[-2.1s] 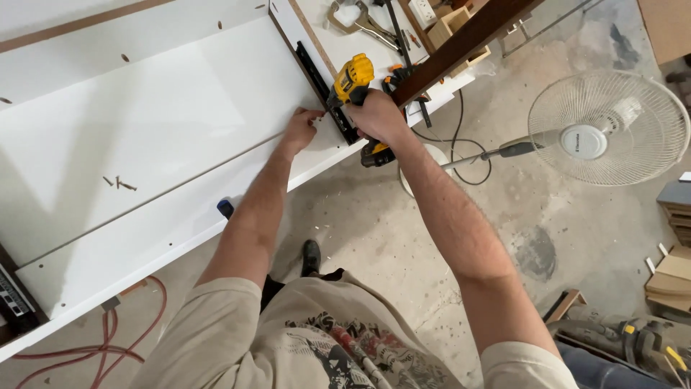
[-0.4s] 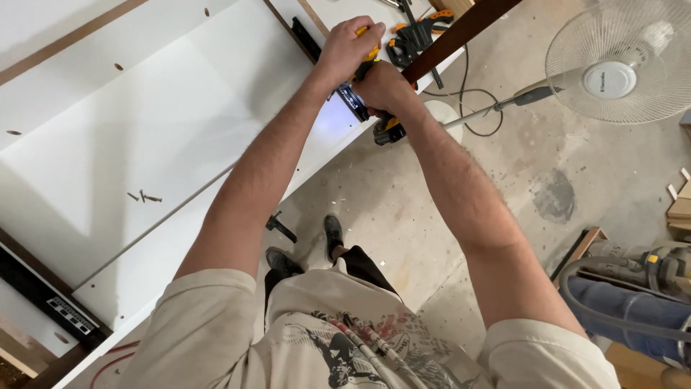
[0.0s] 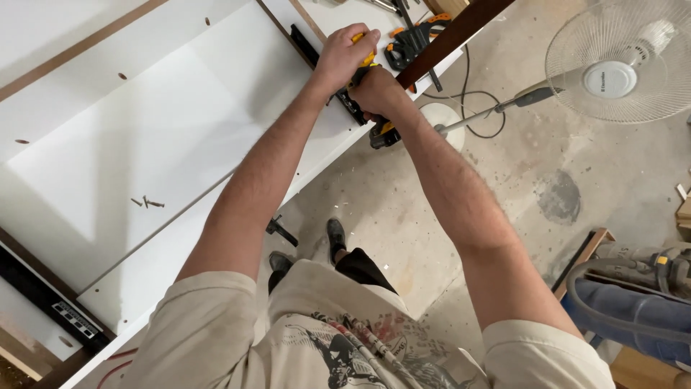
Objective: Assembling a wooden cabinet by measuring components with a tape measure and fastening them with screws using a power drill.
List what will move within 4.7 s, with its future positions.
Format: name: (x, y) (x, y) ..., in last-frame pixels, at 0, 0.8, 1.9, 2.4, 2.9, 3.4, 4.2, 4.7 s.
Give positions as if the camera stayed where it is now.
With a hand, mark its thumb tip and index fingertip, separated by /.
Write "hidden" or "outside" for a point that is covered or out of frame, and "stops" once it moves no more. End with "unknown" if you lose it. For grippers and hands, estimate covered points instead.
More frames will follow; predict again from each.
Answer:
yellow and black cordless drill: (364, 63) (368, 121) (385, 231) (390, 232) (406, 230) (423, 227) (405, 159) (388, 98)
small wood screw: (136, 202) (136, 202) (124, 199) (217, 189) (330, 176) (359, 158) (353, 128) (397, 132)
left hand: (378, 30)/(372, 53) (212, 157)/(207, 151) (138, 187)/(128, 190) (114, 186)/(109, 187) (315, 156)/(311, 152) (337, 152)/(337, 145) (337, 132)/(340, 131) (350, 93)/(346, 95)
right hand: (359, 91)/(360, 103) (364, 139)/(371, 140) (370, 243)/(374, 242) (376, 242)/(379, 240) (389, 238)/(394, 239) (404, 233)/(407, 230) (404, 174)/(417, 184) (392, 121)/(399, 133)

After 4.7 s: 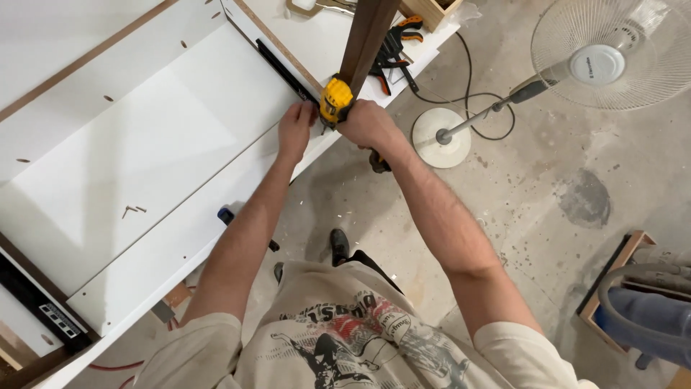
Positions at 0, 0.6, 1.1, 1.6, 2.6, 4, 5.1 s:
yellow and black cordless drill: (337, 103) (338, 93) (338, 98) (339, 97) (340, 221) (308, 157) (260, 152)
small wood screw: (125, 212) (125, 212) (125, 212) (125, 212) (114, 213) (249, 190) (221, 208)
left hand: (309, 102)/(311, 105) (352, 75)/(341, 89) (350, 78)/(339, 93) (350, 80)/(339, 93) (133, 206)/(123, 204) (268, 178)/(272, 171) (255, 135)/(273, 134)
right hand: (344, 125)/(352, 136) (349, 124)/(348, 132) (347, 125)/(349, 129) (345, 123)/(350, 127) (326, 233)/(334, 232) (308, 183)/(326, 172) (278, 172)/(290, 168)

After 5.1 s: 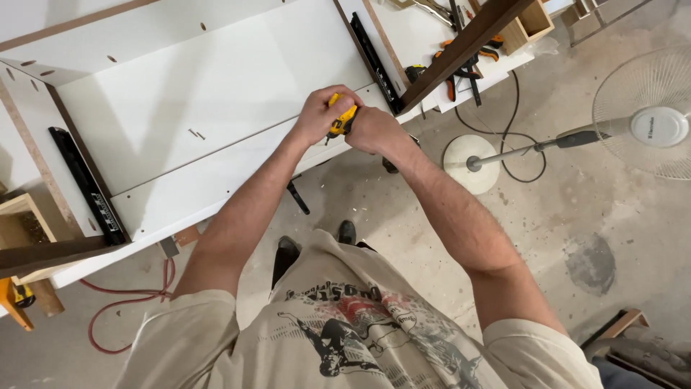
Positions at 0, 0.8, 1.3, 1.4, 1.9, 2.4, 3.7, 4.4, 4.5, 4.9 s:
yellow and black cordless drill: (342, 115) (344, 115) (351, 130) (354, 143) (379, 181) (345, 183) (155, 220) (103, 217) (93, 218) (98, 213)
small wood screw: (192, 133) (192, 133) (192, 133) (192, 133) (188, 131) (222, 170) (149, 228) (141, 233) (90, 270) (98, 264)
left hand: (349, 96)/(361, 102) (350, 96)/(353, 106) (341, 107)/(350, 107) (301, 110)/(307, 109) (193, 127)/(194, 132) (222, 166)/(217, 160) (157, 221)/(163, 219) (159, 229)/(161, 224) (148, 231)/(151, 228) (76, 184)/(80, 199)
right hand: (350, 138)/(359, 138) (354, 135)/(363, 141) (355, 146)/(366, 144) (360, 159)/(371, 154) (365, 194)/(372, 196) (329, 198)/(341, 204) (175, 230)/(184, 212) (127, 222)/(144, 210) (124, 218)/(139, 211) (110, 237)/(129, 224)

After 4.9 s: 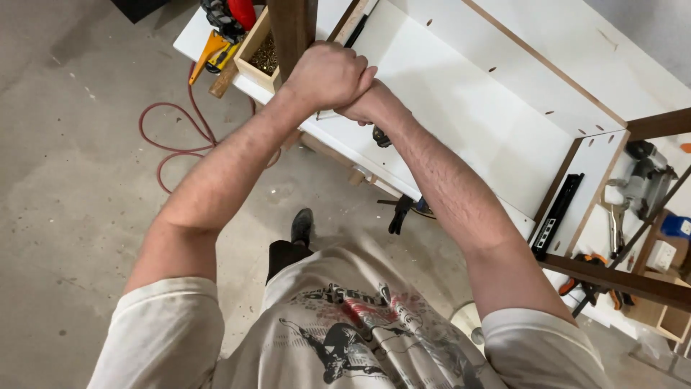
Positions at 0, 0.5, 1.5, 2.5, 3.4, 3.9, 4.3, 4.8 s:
yellow and black cordless drill: (348, 91) (349, 92) (349, 107) (425, 285) (438, 247) (427, 195) (425, 180) (424, 139)
small wood screw: (409, 114) (409, 114) (409, 114) (401, 100) (386, 168) (381, 161) (382, 163) (399, 162)
left hand: (376, 70)/(356, 75) (370, 60)/(349, 76) (375, 83)/(354, 92) (406, 110)/(399, 108) (384, 161)/(381, 159) (368, 155)/(370, 159) (368, 157)/(374, 161) (445, 137)/(444, 138)
right hand: (327, 108)/(339, 113) (336, 105)/(344, 111) (346, 121)/(348, 128) (406, 276)/(411, 280) (420, 251)/(431, 260) (418, 209)/(429, 215) (422, 196)/(430, 201) (421, 166)/(423, 171)

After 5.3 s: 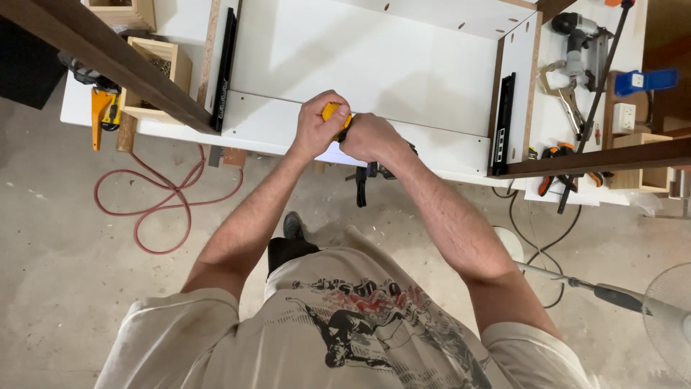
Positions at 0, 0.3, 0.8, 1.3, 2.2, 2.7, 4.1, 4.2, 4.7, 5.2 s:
yellow and black cordless drill: (337, 118) (334, 120) (337, 119) (345, 151) (325, 129) (335, 137) (256, 88) (257, 98) (219, 48) (224, 49)
left hand: (346, 106)/(348, 112) (344, 108)/(346, 114) (346, 108)/(347, 115) (312, 127)/(322, 122) (260, 122)/(245, 100) (259, 125)/(247, 102) (264, 126)/(253, 106) (264, 126)/(253, 106) (215, 49)/(197, 24) (210, 14)/(223, 37)
right hand: (347, 144)/(354, 150) (347, 144)/(353, 150) (345, 144)/(352, 149) (348, 167)/(363, 166) (324, 148)/(332, 160) (325, 147)/(333, 157) (264, 106)/(278, 102) (264, 110)/(276, 107) (248, 77)/(255, 87) (254, 68)/(253, 79)

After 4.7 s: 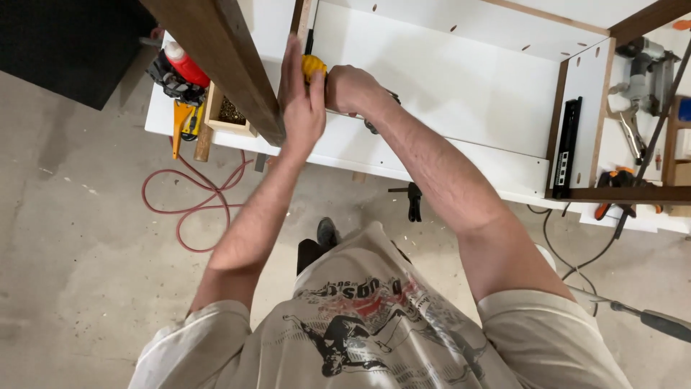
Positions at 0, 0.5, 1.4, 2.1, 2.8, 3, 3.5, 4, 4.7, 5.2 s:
yellow and black cordless drill: (314, 71) (320, 73) (320, 78) (337, 89) (481, 247) (499, 275) (536, 319) (565, 319) (551, 292) (533, 237)
left hand: (317, 74)/(300, 50) (317, 41)/(323, 62) (319, 46)/(323, 67) (315, 97)/(303, 76) (330, 125)/(315, 116) (413, 144)/(413, 131) (510, 165)/(520, 151) (502, 191)/(512, 186) (445, 188)/(459, 173) (447, 181)/(462, 172)
right hand: (333, 97)/(338, 106) (342, 90)/(340, 100) (343, 94)/(340, 103) (347, 112)/(357, 110) (460, 246)/(464, 251) (480, 269)/(482, 269) (519, 307)/(520, 308) (547, 306)/(547, 310) (531, 286)/(533, 291) (518, 243)/(519, 251)

